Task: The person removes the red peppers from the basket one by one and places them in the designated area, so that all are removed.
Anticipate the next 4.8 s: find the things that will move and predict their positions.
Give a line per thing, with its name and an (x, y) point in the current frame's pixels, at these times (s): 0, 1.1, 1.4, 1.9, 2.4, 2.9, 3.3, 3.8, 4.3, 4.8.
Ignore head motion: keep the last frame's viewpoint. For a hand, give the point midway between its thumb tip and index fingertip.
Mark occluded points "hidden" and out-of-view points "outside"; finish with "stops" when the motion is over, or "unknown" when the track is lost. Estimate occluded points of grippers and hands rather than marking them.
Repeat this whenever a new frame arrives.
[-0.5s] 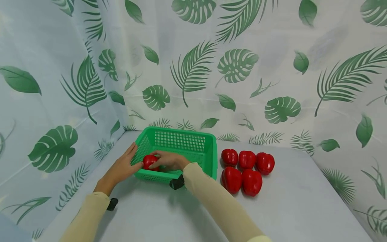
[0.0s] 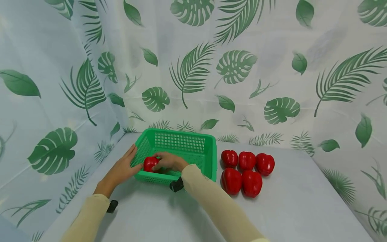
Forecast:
red bell pepper: (152, 165) (171, 147) (182, 145) (196, 141) (210, 142) (227, 144) (236, 147) (249, 152) (269, 161) (278, 180)
right hand: (158, 164) (180, 141) (191, 140) (206, 136) (221, 137) (238, 139) (247, 141) (262, 147) (282, 156) (290, 174)

